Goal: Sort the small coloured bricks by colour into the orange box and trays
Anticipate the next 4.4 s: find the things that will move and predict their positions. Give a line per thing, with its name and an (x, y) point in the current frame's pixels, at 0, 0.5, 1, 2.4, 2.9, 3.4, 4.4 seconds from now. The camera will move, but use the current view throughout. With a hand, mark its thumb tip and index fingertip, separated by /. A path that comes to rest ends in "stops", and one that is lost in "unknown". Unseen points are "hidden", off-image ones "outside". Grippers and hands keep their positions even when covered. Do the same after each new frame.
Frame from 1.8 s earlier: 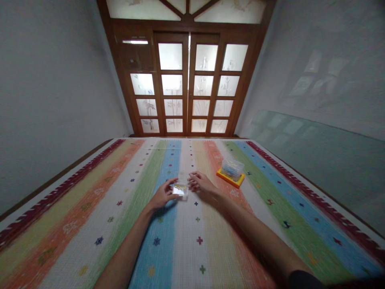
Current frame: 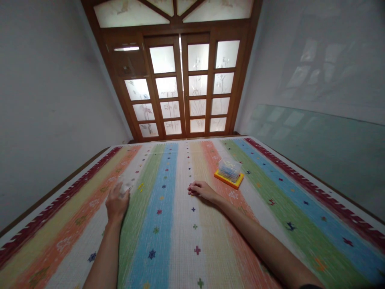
small clear plastic case: (123, 189) (118, 191) (114, 195) stops
clear hinged plastic case: (230, 165) (230, 165) (229, 166) (184, 202) (182, 200) (180, 202) (140, 183)
bunch of white bricks: hidden hidden hidden (181, 203) hidden hidden (139, 183)
left hand: (127, 190)/(125, 183) (121, 193)/(118, 196) (118, 197)/(115, 201) (162, 199)/(164, 186) (180, 207)/(183, 192) (183, 208)/(183, 190) (141, 186)/(133, 176)
right hand: (188, 188)/(190, 191) (197, 180)/(197, 181) (229, 170)/(228, 161) (187, 207)/(187, 203) (185, 205)/(181, 195) (184, 206)/(182, 196) (192, 178)/(190, 189)

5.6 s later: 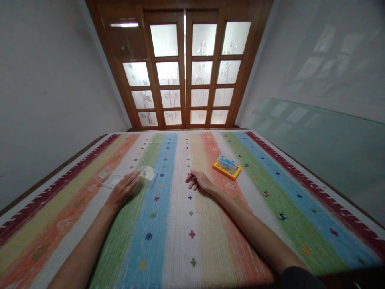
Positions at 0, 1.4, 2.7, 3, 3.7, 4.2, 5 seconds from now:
clear hinged plastic case: (143, 173) (124, 166) (121, 171) stops
clear case for blue bricks: (227, 162) (227, 162) (227, 162) (227, 162) (226, 162) (197, 183) (182, 194)
bunch of white bricks: (149, 173) (142, 177) stops
bunch of blue bricks: (227, 162) (227, 162) (227, 162) (227, 162) (226, 162) (199, 183) (182, 194)
left hand: (134, 184)/(142, 179) (130, 172)/(125, 174) (125, 179)/(121, 175) (142, 179)/(142, 173) (146, 180)/(150, 178) (147, 179)/(150, 172) (178, 203)/(184, 184)
right hand: (189, 169)/(187, 181) (189, 171)/(187, 181) (189, 172)/(187, 182) (189, 172)/(188, 182) (221, 165)/(223, 157) (197, 189)/(194, 178) (182, 202)/(176, 191)

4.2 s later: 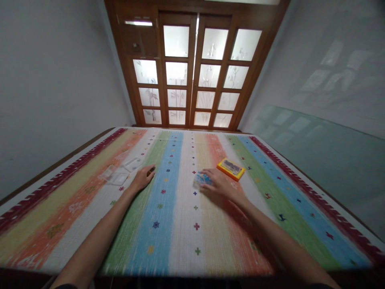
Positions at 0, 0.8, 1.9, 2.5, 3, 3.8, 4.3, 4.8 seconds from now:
clear case for blue bricks: (203, 180) (188, 189) (179, 181) (143, 165) (147, 162) (150, 163) (155, 156) (152, 151)
bunch of blue bricks: (204, 180) (188, 189) (178, 179) (143, 167) (145, 167) (148, 171) (155, 168) (155, 168)
left hand: (154, 172)/(156, 166) (183, 197)/(189, 180) (174, 186)/(171, 167) (141, 172)/(135, 157) (139, 175)/(143, 160) (137, 174)/(147, 163) (154, 161)/(152, 156) (152, 160)/(151, 162)
right hand: (202, 186)/(200, 175) (187, 197)/(182, 186) (196, 172)/(195, 175) (196, 179)/(194, 184) (197, 180)/(194, 184) (197, 181)/(194, 184) (196, 181)/(193, 184) (199, 180)/(197, 183)

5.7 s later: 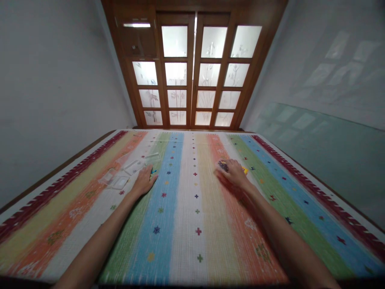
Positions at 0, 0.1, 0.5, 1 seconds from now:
clear case of dark bricks: (224, 166) (215, 172) (195, 198) (190, 196)
bunch of blue bricks: (154, 171) (154, 171) (151, 173) (148, 176)
left hand: (156, 175)/(153, 168) (159, 172)/(157, 168) (153, 173)/(154, 169) (186, 208)/(189, 179)
right hand: (219, 168)/(219, 162) (214, 173)/(213, 168) (199, 207)/(190, 194) (192, 204)/(184, 194)

